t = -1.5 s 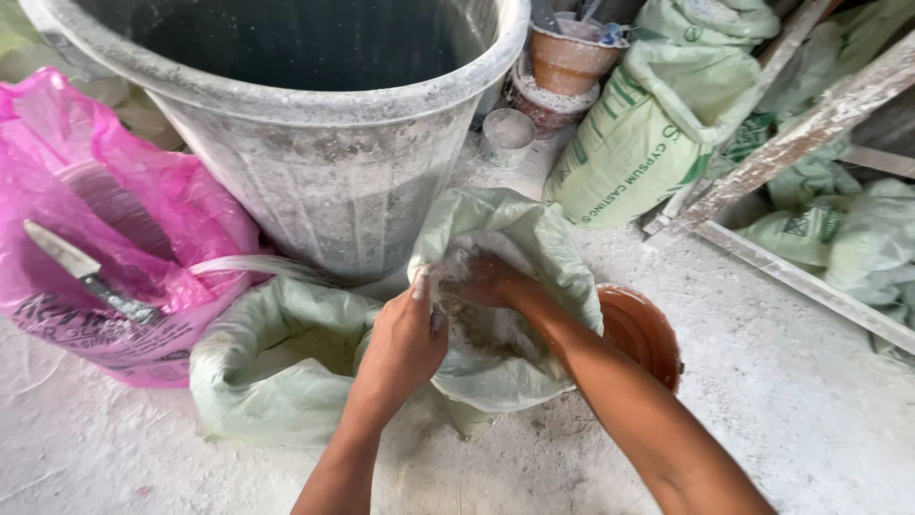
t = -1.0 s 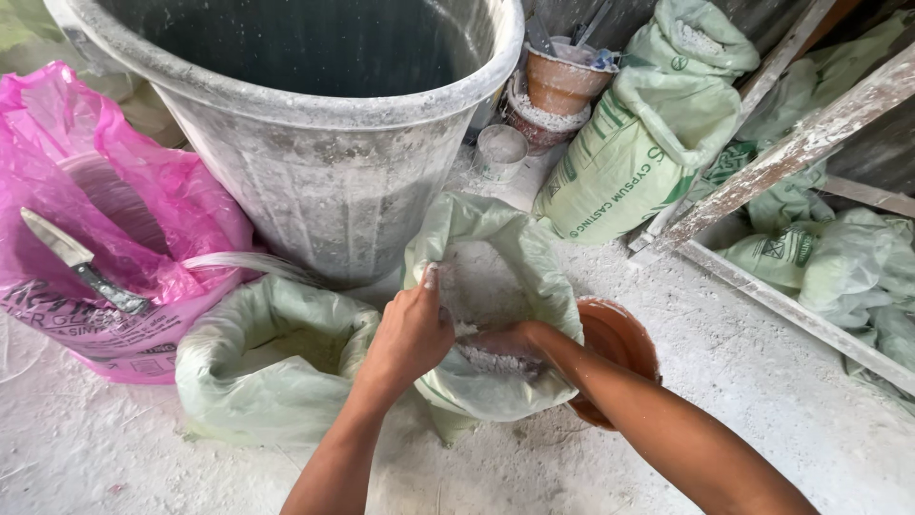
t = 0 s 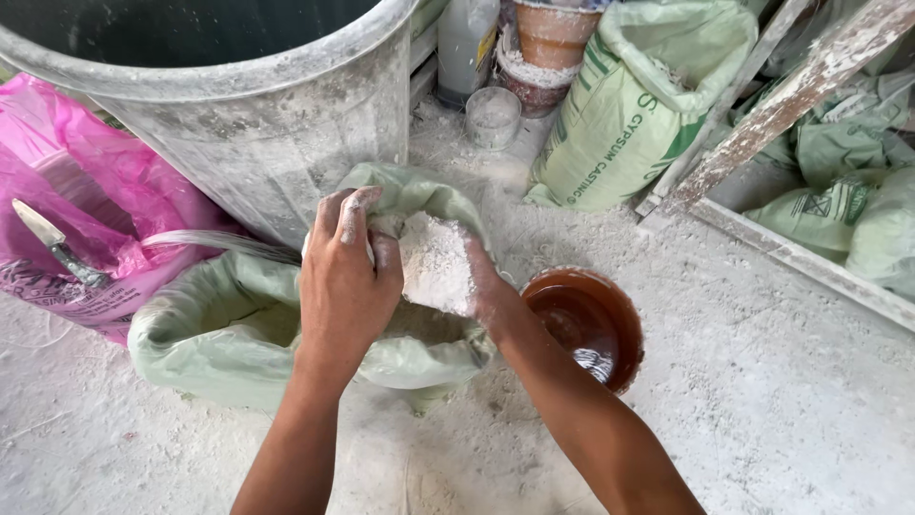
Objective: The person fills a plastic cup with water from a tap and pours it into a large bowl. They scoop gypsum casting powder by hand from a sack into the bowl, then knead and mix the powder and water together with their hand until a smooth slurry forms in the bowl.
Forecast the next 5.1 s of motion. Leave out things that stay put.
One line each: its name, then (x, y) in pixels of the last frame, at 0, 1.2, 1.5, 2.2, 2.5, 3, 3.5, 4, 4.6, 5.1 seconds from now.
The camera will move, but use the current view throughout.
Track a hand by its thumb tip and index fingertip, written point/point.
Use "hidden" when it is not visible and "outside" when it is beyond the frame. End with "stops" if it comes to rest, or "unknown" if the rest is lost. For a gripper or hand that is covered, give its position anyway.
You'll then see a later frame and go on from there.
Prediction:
left hand: (375, 235)/(371, 189) (367, 308)/(303, 292) (365, 319)/(324, 276) (366, 312)/(336, 275) (360, 307)/(323, 285) (397, 155)/(346, 116) (387, 229)/(354, 202) (358, 315)/(304, 289) (362, 310)/(311, 279) (350, 301)/(314, 279)
right hand: (449, 222)/(410, 224) (546, 270)/(557, 264) (390, 266)/(403, 235) (421, 275)/(399, 295) (397, 256)/(373, 260) (399, 268)/(391, 257) (556, 314)/(551, 288) (585, 307)/(589, 292) (417, 295)/(418, 290) (418, 259)/(397, 264)

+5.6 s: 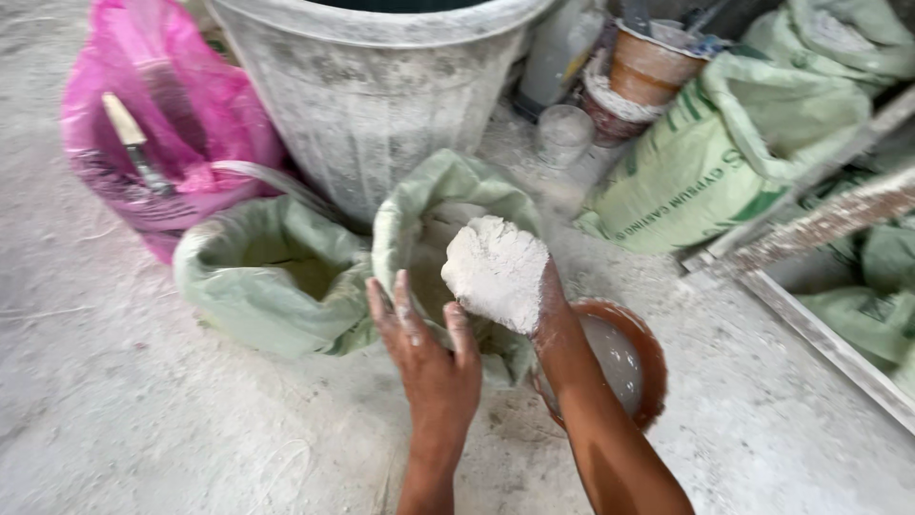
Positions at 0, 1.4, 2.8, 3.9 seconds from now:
left hand: (456, 307)/(399, 271) (450, 282)/(439, 237) (433, 303)/(405, 267) (429, 311)/(369, 275)
right hand: (508, 243)/(474, 236) (475, 257)/(471, 250) (526, 255)/(499, 250) (583, 305)/(583, 287)

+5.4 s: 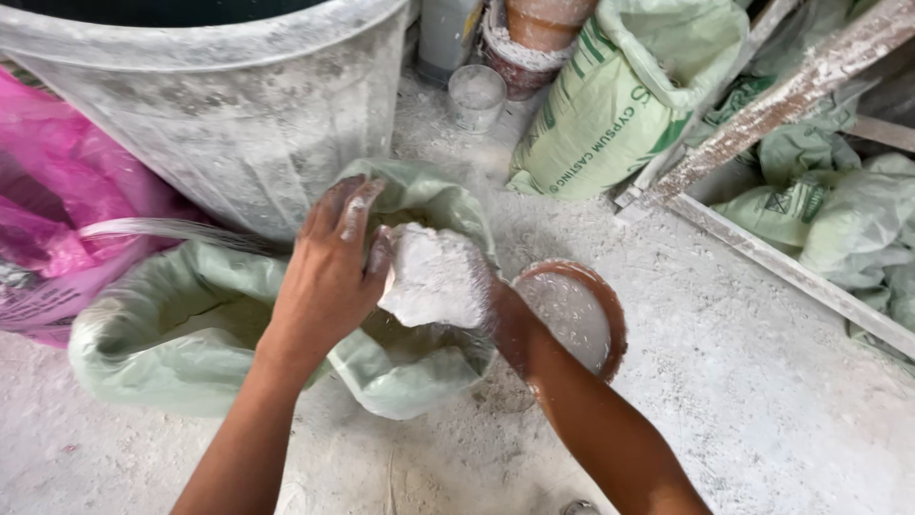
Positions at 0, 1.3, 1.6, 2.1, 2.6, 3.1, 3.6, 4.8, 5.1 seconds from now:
left hand: (384, 235)/(377, 182) (425, 426)/(427, 335) (412, 370)/(400, 351) (355, 252)/(318, 204) (349, 249)/(343, 190) (368, 221)/(337, 179) (450, 231)/(424, 178) (543, 280)/(531, 227) (513, 275)/(506, 223)
right hand: (423, 228)/(391, 244) (435, 308)/(423, 296) (481, 250)/(487, 241) (438, 258)/(440, 251) (385, 333)/(378, 326) (416, 293)/(396, 284) (524, 255)/(489, 240) (593, 295)/(573, 287) (605, 294)/(590, 291)

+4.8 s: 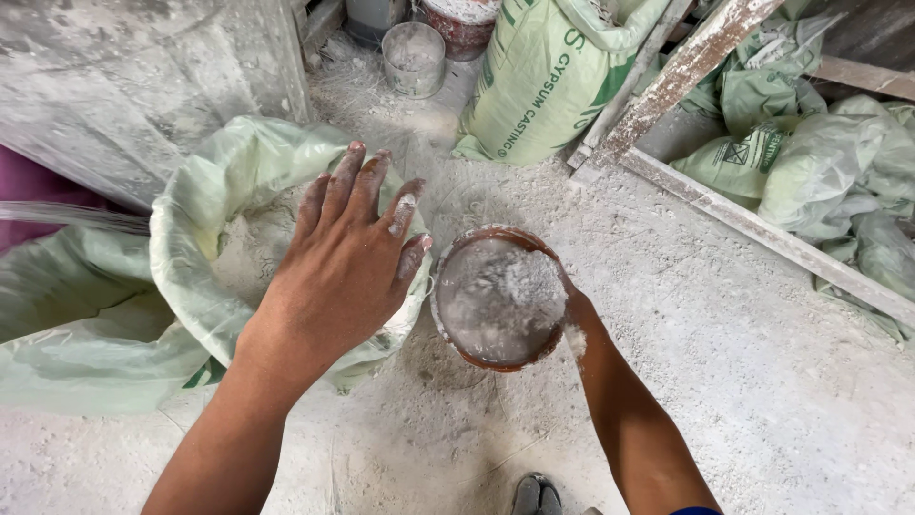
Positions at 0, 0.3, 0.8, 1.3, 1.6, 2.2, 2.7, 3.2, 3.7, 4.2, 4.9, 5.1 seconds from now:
left hand: (419, 239)/(407, 179) (375, 234)/(368, 174) (264, 195)/(227, 145) (242, 204)/(252, 204) (225, 193)/(239, 204) (280, 203)/(259, 155) (379, 235)/(361, 192) (302, 205)/(283, 168) (234, 211)/(251, 196) (248, 216)/(264, 198) (266, 207)/(249, 161) (284, 208)/(265, 154)
right hand: (539, 261)/(521, 254) (551, 259)/(538, 257) (360, 254)/(348, 237) (316, 293)/(312, 281) (316, 308)/(309, 297) (355, 237)/(343, 228) (554, 265)/(525, 252) (528, 234)/(528, 221) (370, 237)/(388, 230) (332, 308)/(340, 298) (307, 268)/(298, 238) (357, 227)/(332, 211)

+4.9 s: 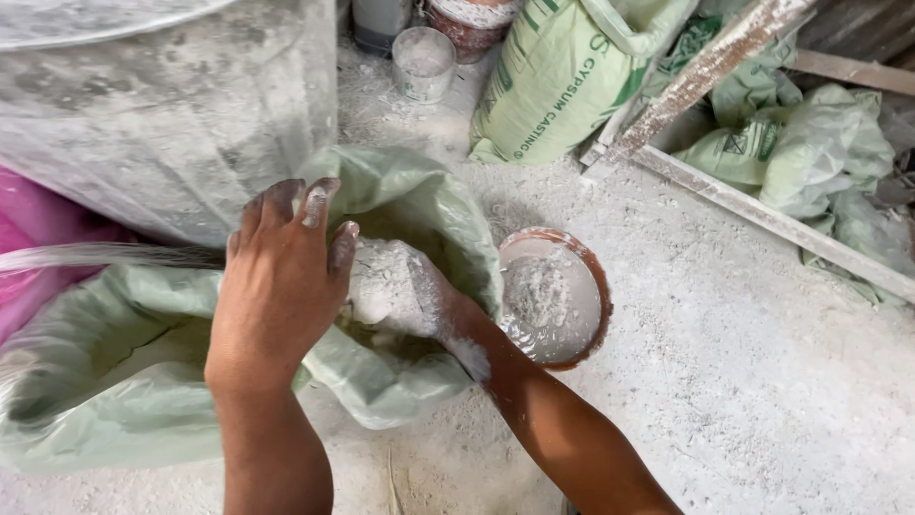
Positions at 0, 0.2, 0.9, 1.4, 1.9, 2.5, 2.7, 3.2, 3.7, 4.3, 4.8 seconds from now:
left hand: (348, 230)/(326, 184) (370, 230)/(346, 177) (516, 274)/(507, 220) (476, 251)/(452, 190) (451, 262)/(426, 200) (464, 258)/(454, 211) (553, 309)/(559, 275) (567, 324)/(575, 299) (552, 273)/(559, 241) (450, 218)/(457, 187) (548, 315)/(558, 305)
right hand: (365, 286)/(347, 255) (433, 243)/(393, 227) (552, 257)/(541, 264) (518, 241)/(512, 241) (357, 301)/(362, 302) (404, 228)/(383, 260) (518, 234)/(474, 244) (593, 258)/(557, 247) (582, 250)/(556, 249) (387, 223)/(361, 252) (556, 249)/(541, 257)

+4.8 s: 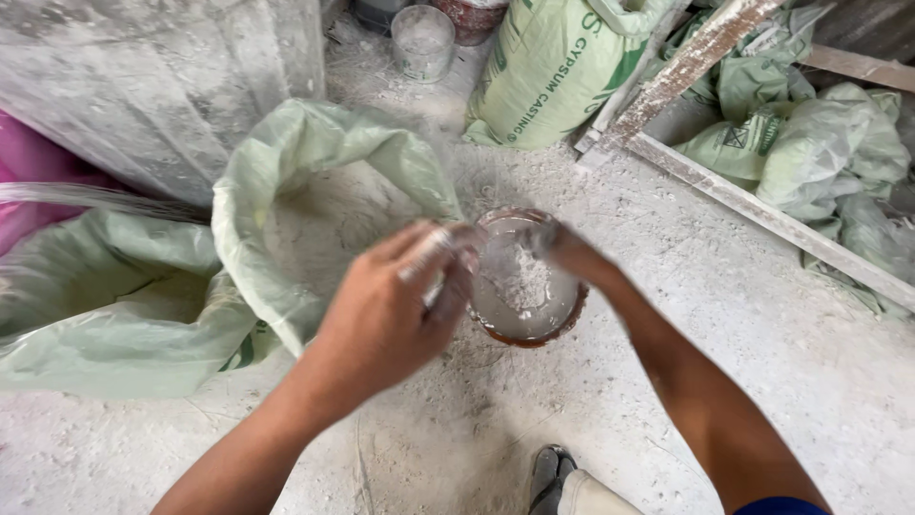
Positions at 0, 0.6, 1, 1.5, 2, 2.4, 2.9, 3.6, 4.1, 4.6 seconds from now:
orange plastic bowl: (522, 278) (518, 282) (518, 285) (651, 276) hidden hidden outside outside stops
left hand: (466, 263)/(476, 254) (468, 301)/(461, 310) (463, 290)/(466, 300) (536, 278)/(537, 318) unknown
right hand: (529, 227)/(517, 236) (569, 259)/(587, 260) (569, 260)/(562, 271) (721, 279)/(712, 308) outside outside outside outside outside outside

